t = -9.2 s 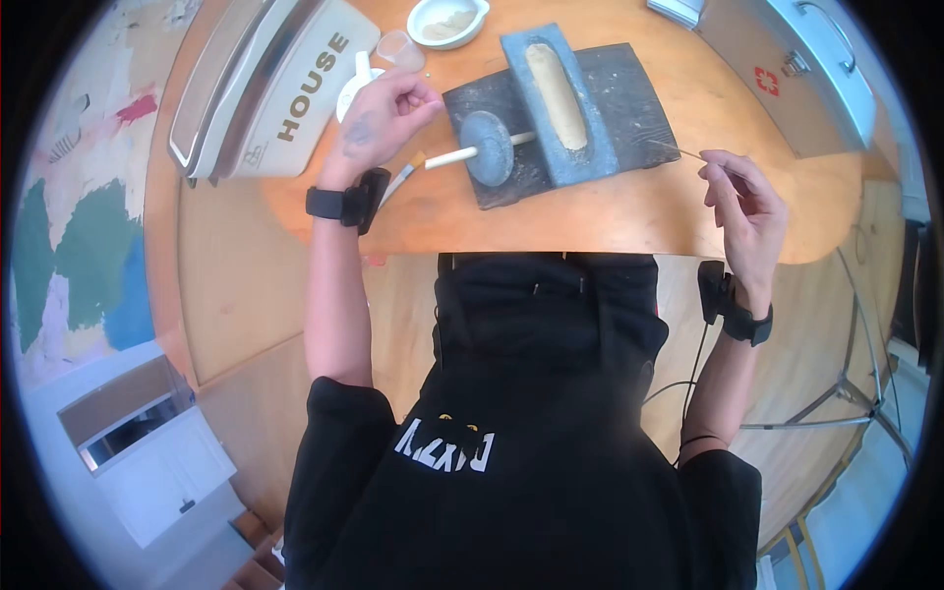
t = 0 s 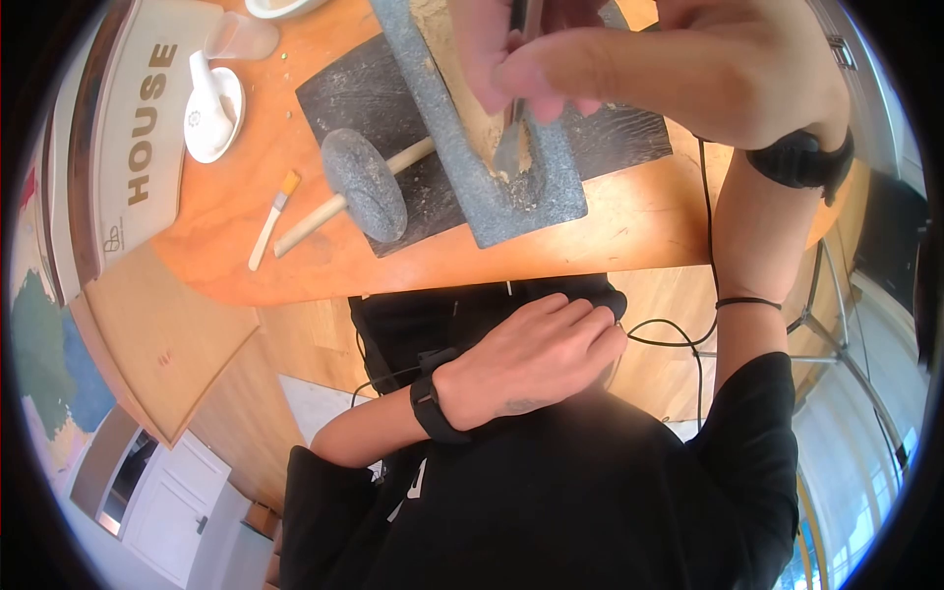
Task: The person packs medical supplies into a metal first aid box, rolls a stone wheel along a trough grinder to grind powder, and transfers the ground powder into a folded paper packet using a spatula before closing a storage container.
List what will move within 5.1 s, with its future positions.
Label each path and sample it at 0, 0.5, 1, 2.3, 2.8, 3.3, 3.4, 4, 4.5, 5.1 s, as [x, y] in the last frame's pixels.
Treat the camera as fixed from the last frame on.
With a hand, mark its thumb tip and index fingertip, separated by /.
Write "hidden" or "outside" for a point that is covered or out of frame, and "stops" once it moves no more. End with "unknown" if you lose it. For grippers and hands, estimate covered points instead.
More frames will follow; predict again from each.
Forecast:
small metal spatula: hidden hidden [446, 141] [519, 109] [520, 86] [503, 87] [504, 87] [556, 113] [500, 56] [511, 88]
left hand: [588, 354]/[587, 350] [575, 351]/[561, 365] [420, 239]/[405, 221] [425, 240]/[429, 233] [430, 237]/[427, 233] [424, 248]/[427, 236] [424, 247]/[428, 236] [434, 263]/[431, 239] stops

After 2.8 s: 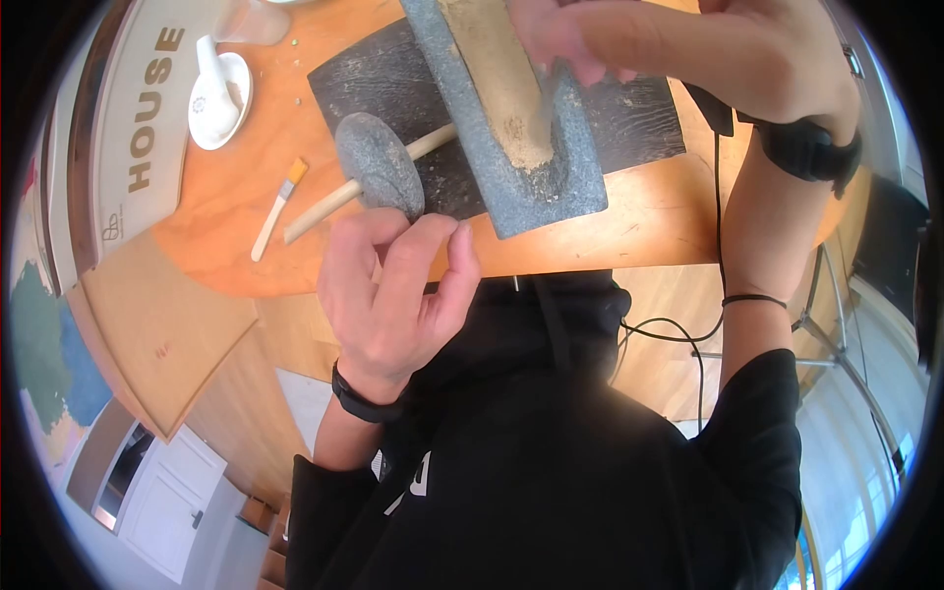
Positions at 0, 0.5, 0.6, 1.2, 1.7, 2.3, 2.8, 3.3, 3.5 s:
small metal spatula: [556, 74] [540, 73] [540, 73] [589, 103] [534, 44] [548, 75] [500, 17] [499, 23] [494, 23]
left hand: [444, 227]/[444, 222] [437, 238]/[444, 225] [438, 238]/[445, 225] [448, 254]/[448, 228] [447, 252]/[446, 229] stops
right hand: [566, 48]/[571, 61] [555, 45]/[559, 57] [549, 42]/[557, 54] [535, 14]/[549, 19] outside outside outside outside outside

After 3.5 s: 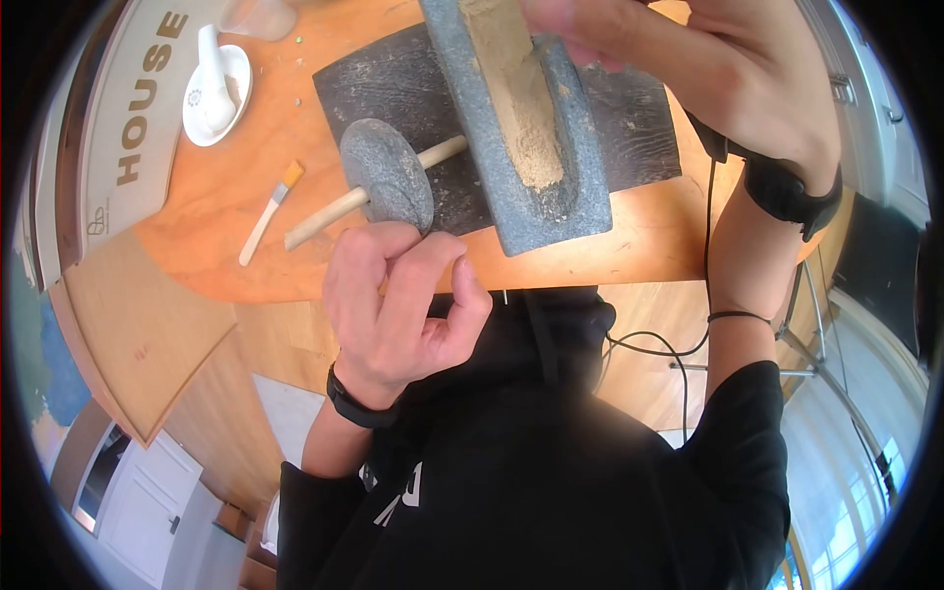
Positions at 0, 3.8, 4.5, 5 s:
small metal spatula: [538, 44] [546, 65] [585, 129] hidden
left hand: [447, 261]/[451, 242] [449, 259]/[454, 242] [470, 248]/[486, 224] [479, 246]/[501, 214]
right hand: [562, 11]/[577, 16] [564, 40]/[564, 52] [601, 123]/[612, 144] unknown

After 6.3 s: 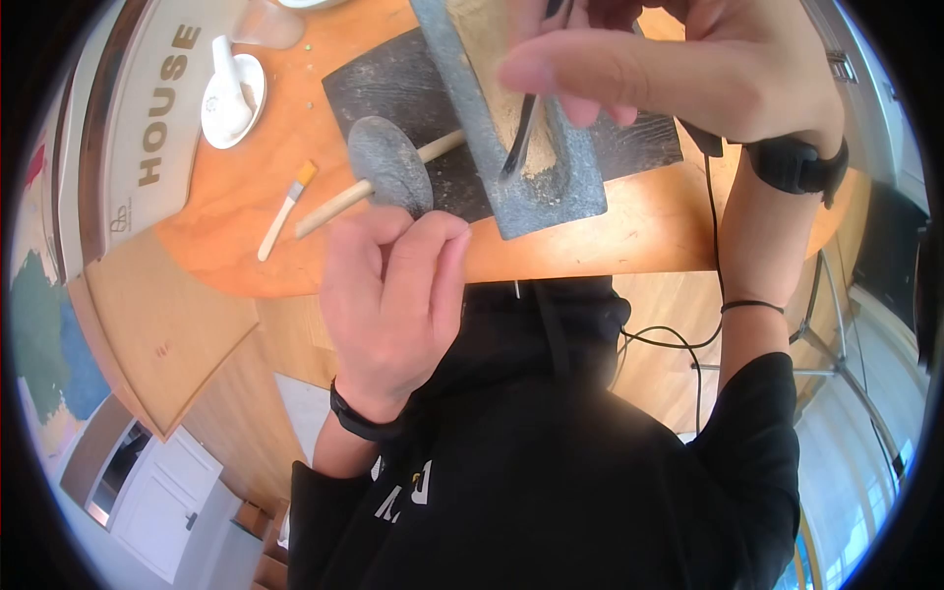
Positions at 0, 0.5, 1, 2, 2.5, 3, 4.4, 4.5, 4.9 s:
small metal spatula: [531, 100] [583, 92] [645, 160] [657, 181] [642, 200] hidden [628, 133] [616, 155] [604, 139]
left hand: [448, 233]/[449, 220] [438, 250]/[446, 239] [607, 386]/[601, 384] [495, 228]/[495, 217] [551, 238]/[556, 234] [468, 217]/[469, 200] [587, 316]/[594, 305] unknown
right hand: [533, 113]/[580, 104] [589, 89]/[596, 90] [649, 170]/[654, 158] [698, 187]/[676, 179] [716, 191]/[689, 185] [759, 190]/[728, 163] [653, 130]/[653, 127] [640, 152]/[643, 150] [613, 161]/[619, 140]

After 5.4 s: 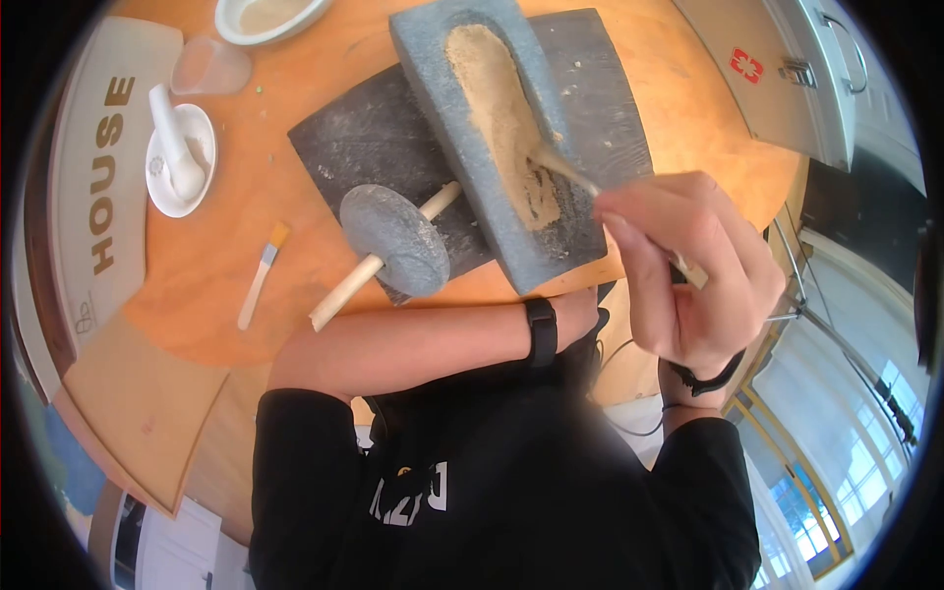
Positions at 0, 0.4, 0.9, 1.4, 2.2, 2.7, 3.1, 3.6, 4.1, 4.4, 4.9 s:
small metal spatula: [608, 199] [635, 248] [639, 208] [615, 222] [622, 221] [629, 220] [636, 218] [631, 219] [635, 239] [647, 237] [656, 234]
right hand: [627, 210]/[624, 208] [651, 254]/[649, 244] [663, 229]/[653, 220] [640, 237]/[622, 223] [652, 245]/[634, 227] [650, 242]/[634, 224] [661, 244]/[643, 223] [655, 236]/[638, 220] [663, 250]/[641, 234] [670, 248]/[647, 234] [672, 249]/[655, 236]

